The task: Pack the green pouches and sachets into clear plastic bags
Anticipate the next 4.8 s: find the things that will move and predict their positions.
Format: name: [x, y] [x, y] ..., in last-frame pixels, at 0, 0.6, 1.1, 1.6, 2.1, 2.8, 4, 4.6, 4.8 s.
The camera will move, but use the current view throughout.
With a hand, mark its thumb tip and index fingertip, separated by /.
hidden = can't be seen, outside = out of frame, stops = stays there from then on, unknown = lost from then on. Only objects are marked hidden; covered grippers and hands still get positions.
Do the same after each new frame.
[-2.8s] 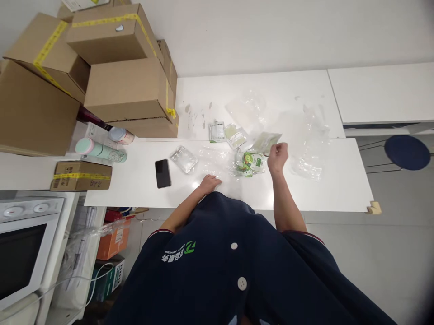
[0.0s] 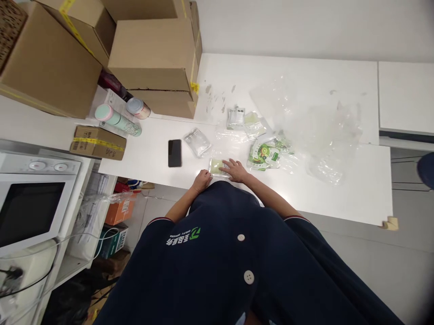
clear plastic bag: [225, 153] [225, 154] [224, 154] [224, 156] [222, 157] [222, 164] [225, 167] stops
left hand: [212, 177]/[211, 178] [209, 175]/[211, 176] [213, 179]/[216, 175] [213, 165]/[213, 168] [211, 161]/[207, 161] [213, 178]/[214, 172] [225, 164]/[223, 161] [230, 165]/[231, 161] [230, 159]/[229, 149]
right hand: [231, 178]/[220, 168] [227, 184]/[220, 169] [238, 177]/[225, 171] [234, 166]/[234, 168] [231, 174]/[225, 162] [237, 175]/[227, 173] [235, 166]/[232, 158] [229, 165]/[228, 161] [232, 161]/[229, 162]

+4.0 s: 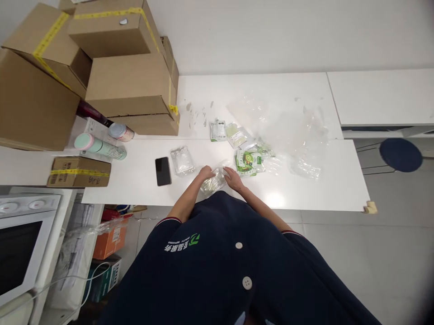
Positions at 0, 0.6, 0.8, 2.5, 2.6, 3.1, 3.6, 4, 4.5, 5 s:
pale green and silver sachet: [213, 183] [213, 185] [213, 183] [194, 157] stops
green printed pouch: [249, 160] [249, 160] [249, 160] hidden [253, 158] [263, 157] [231, 180] stops
clear plastic bag: [214, 179] [213, 183] [213, 181] [194, 157] stops
clear plastic bag: hidden hidden hidden [231, 163] [229, 163] [220, 169] [218, 172] [219, 173] [225, 171] [225, 168]
left hand: [215, 175]/[212, 173] [219, 176]/[219, 173] [218, 170]/[216, 161] [227, 154]/[225, 155] [222, 157]/[220, 157] [212, 170]/[215, 165] [210, 169]/[208, 166] [208, 171]/[203, 161] [221, 193]/[226, 185] [220, 186]/[226, 182]

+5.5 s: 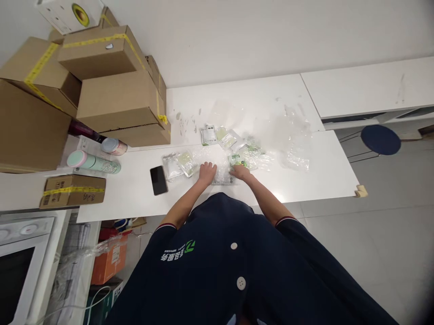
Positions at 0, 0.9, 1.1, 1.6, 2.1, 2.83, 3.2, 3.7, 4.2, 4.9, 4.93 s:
green printed pouch: [222, 176] [223, 175] [222, 171] [223, 180] [228, 181] [222, 185] [213, 169] [202, 152] [191, 145] [179, 136] [179, 136]
clear plastic bag: [220, 170] [221, 172] [222, 171] [222, 179] [225, 180] [221, 183] [213, 167] [202, 150] [191, 142] [179, 134] [179, 134]
left hand: [214, 172]/[215, 170] [214, 177]/[216, 172] [211, 169]/[214, 161] [214, 172]/[216, 167] [216, 179]/[207, 165] [217, 183]/[218, 178] [208, 175]/[209, 170] [199, 157]/[196, 157] unknown
right hand: [230, 172]/[233, 170] [232, 174]/[231, 171] [230, 167]/[230, 161] [219, 178]/[220, 169] [223, 175]/[217, 168] [216, 175]/[215, 167] [214, 173]/[214, 173] [209, 166]/[212, 162] [250, 183]/[250, 185] [296, 131]/[290, 133] [299, 130]/[292, 131]

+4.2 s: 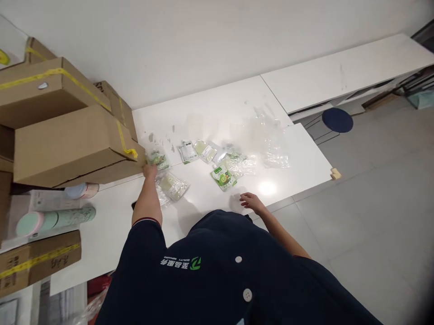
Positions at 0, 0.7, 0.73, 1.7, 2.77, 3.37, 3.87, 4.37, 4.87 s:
green printed pouch: [172, 169] [157, 161] stops
green printed pouch: [223, 178] [223, 178] [223, 178] [224, 179] [213, 194] [209, 196] [209, 194] [212, 190] [211, 201]
clear plastic bag: [172, 166] [157, 158] stops
clear plastic bag: hidden [261, 137] [260, 136] hidden [210, 192] [206, 186] stops
right hand: [241, 194]/[241, 196] [270, 136]/[265, 137] [272, 135]/[266, 136] [227, 175]/[231, 175] [219, 188]/[222, 188] [216, 203]/[212, 193] [217, 202]/[211, 188] [221, 198]/[215, 186] [224, 203]/[215, 196]

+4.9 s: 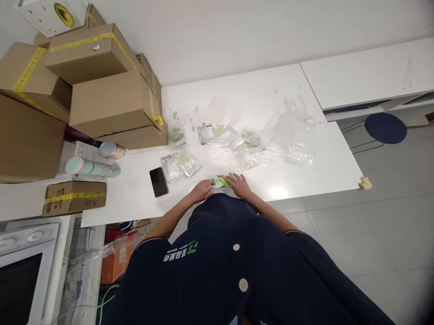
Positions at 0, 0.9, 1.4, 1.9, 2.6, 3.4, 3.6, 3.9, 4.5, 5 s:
green printed pouch: [220, 181] [216, 183] [216, 183] [216, 180] [213, 185] [216, 188] [213, 178] [206, 165] [200, 166] [199, 168]
clear plastic bag: [219, 168] [215, 168] [215, 176] [216, 178] [215, 183] [216, 186] [213, 178] [206, 165] [200, 166] [199, 168]
clear plastic bag: hidden hidden hidden [299, 148] [299, 148] [299, 148] [299, 148] [299, 148] [299, 148] [281, 144]
left hand: [210, 190]/[212, 191] [208, 186]/[213, 177] [207, 182]/[210, 184] [216, 179]/[214, 169] [218, 181]/[219, 179] [215, 180]/[213, 183] [215, 174]/[215, 173] [215, 164]/[217, 163] [208, 164]/[211, 166] [227, 163]/[229, 163]
right hand: [233, 186]/[225, 178] [226, 185]/[217, 175] [225, 178]/[225, 178] [222, 173]/[220, 167] [221, 179]/[224, 164] [220, 184]/[218, 184] [216, 182]/[215, 183] [226, 188]/[226, 189] [286, 160]/[296, 155] [273, 148]/[267, 143]

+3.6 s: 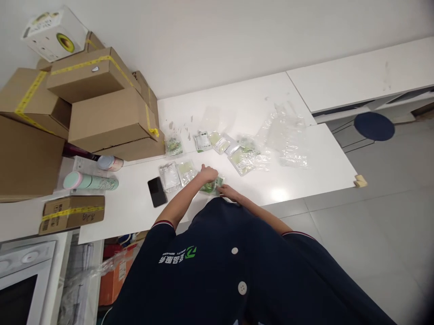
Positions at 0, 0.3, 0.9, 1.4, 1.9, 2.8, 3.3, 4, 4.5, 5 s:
green printed pouch: [212, 184] [204, 172] [198, 173] stops
pale green and silver sachet: [241, 161] [241, 161] [241, 161] [241, 161] [241, 161] [259, 156] [221, 186] [224, 197] [223, 192] [221, 189]
clear plastic bag: [212, 184] [204, 172] [198, 173] stops
clear plastic bag: [293, 150] [293, 150] [293, 150] [275, 147] [218, 168] [226, 178] stops
left hand: [213, 180]/[213, 180] [213, 171]/[214, 170] [206, 171]/[209, 173] [223, 169]/[226, 169] [204, 175]/[203, 175] [222, 184]/[222, 186] [216, 177]/[223, 183] [220, 199]/[219, 194] [217, 186]/[215, 190] [212, 187]/[215, 184]
right hand: [214, 188]/[214, 190] [224, 194]/[225, 195] [282, 163]/[291, 157] [267, 152]/[262, 147] [233, 177]/[233, 170] [261, 166]/[257, 164] [231, 196]/[225, 185] [231, 198]/[229, 200] [229, 194]/[228, 185] [234, 193]/[226, 187]

